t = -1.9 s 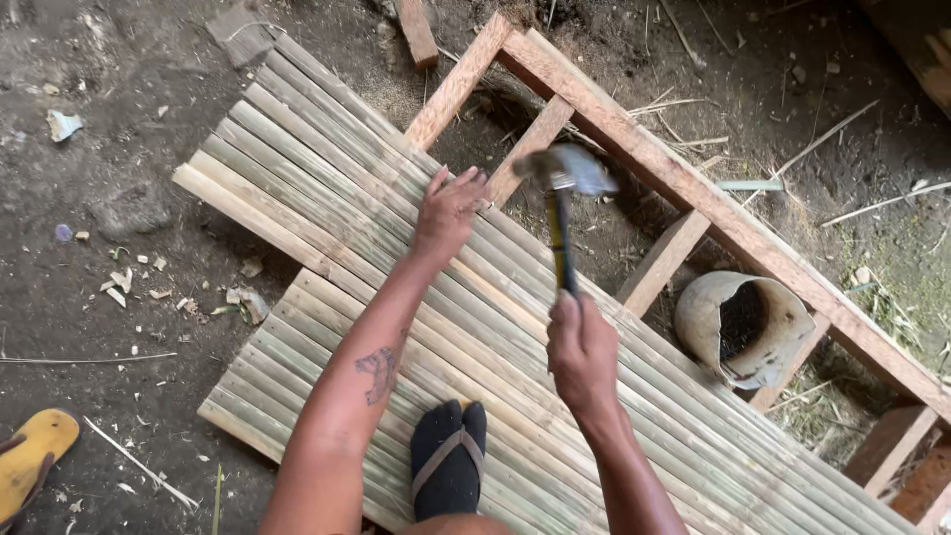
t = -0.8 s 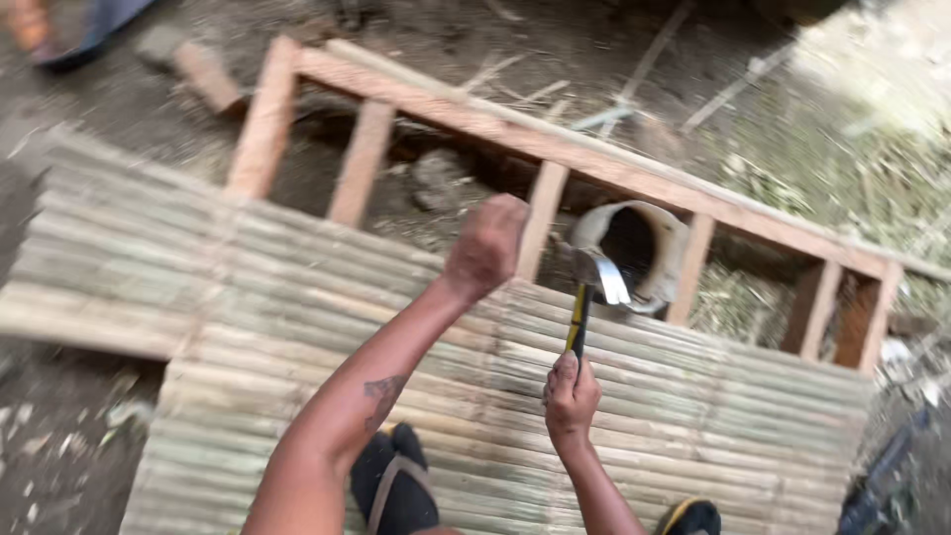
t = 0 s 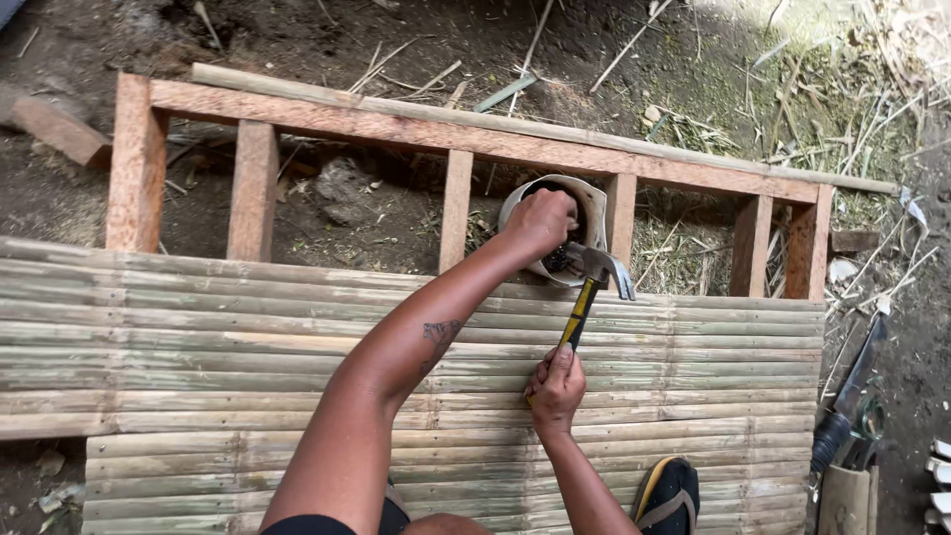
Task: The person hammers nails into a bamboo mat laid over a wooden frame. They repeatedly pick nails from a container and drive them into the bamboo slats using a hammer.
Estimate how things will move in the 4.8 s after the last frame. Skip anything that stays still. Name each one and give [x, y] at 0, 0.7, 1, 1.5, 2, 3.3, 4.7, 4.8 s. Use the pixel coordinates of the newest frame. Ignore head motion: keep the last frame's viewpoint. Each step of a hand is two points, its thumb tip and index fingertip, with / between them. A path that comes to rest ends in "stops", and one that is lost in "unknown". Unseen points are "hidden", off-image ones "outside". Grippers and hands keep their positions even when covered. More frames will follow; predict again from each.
claw hammer with yellow and black handle: [584, 302] [165, 299] [147, 286] [71, 280] [42, 237] [523, 385] [556, 370] [556, 370]
white plastic nail container: [554, 227] [554, 227] [554, 227] [554, 227] [554, 227] [554, 227] [554, 227] [521, 239]
long bamboo slat: [550, 132] [550, 132] [550, 132] [550, 132] [550, 132] [550, 132] [571, 161] [568, 160]
left hand: [571, 221]/[567, 222] [34, 301]/[26, 293] [57, 262]/[62, 260] [43, 261]/[51, 251] [60, 289]/outside [504, 286]/[509, 283] [501, 233]/[491, 233] [477, 226]/[460, 225]
right hand: [568, 344]/[547, 357] [207, 336]/[240, 323] [169, 327]/[217, 331] [119, 322]/[171, 324] [103, 300]/[147, 313] [576, 378]/[576, 361] [633, 185]/[628, 176] [627, 189]/[631, 183]

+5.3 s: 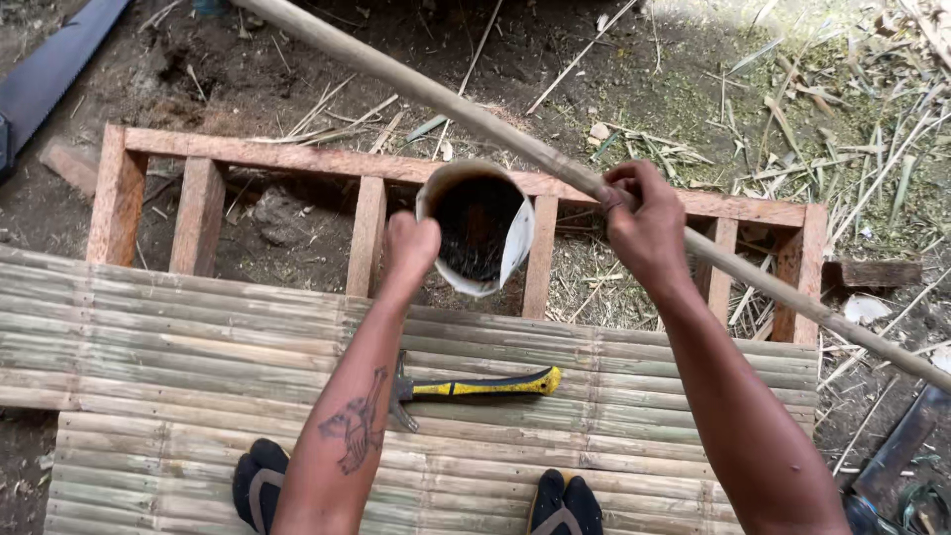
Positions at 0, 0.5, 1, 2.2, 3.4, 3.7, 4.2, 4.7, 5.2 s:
claw hammer with yellow and black handle: [464, 388] [464, 388] [464, 388] outside outside outside outside outside outside
white plastic nail container: [474, 226] [516, 136] [545, 127] stops
long bamboo slat: [572, 174] [585, 171] [455, 287] [580, 321] [646, 347] [659, 353] [636, 341] [625, 339] [575, 328]
left hand: [423, 236]/[426, 242] [497, 159]/[489, 174] [398, 276]/[398, 258] [651, 330]/[656, 321] [885, 369]/[884, 361] [897, 357]/[900, 353] [880, 381]/[880, 380] [885, 392]/[884, 383] [829, 376]/[798, 375]
right hand: [606, 195]/[607, 189] [622, 186]/[628, 181] [486, 282]/[485, 272] outside [890, 389]/[889, 395] [909, 400]/[916, 406] outside/[937, 524] [928, 493]/[912, 499] [928, 495]/[906, 500]

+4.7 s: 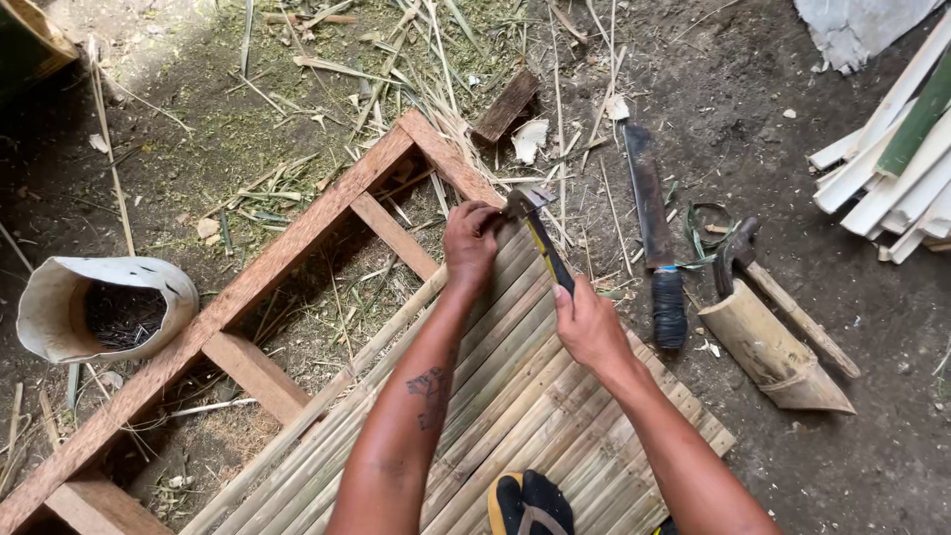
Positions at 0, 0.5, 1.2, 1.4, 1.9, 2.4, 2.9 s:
claw hammer with yellow and black handle: [545, 245] [550, 247] [543, 241] [575, 249] [548, 248] [497, 253] [275, 330]
long bamboo slat: [345, 379] [332, 393] [331, 395] [335, 402] [337, 401] [302, 459] [302, 459]
left hand: [507, 223]/[501, 218] [493, 234]/[485, 250] [496, 234]/[489, 243] [500, 231]/[490, 241] [502, 234]/[491, 240] [461, 248]/[458, 232] [137, 321]/[123, 316]
right hand: [561, 287]/[571, 292] [563, 289]/[569, 297] [561, 294]/[575, 301] [570, 293]/[578, 294] [567, 295]/[574, 299] [516, 291]/[528, 291] [319, 354]/[345, 355]

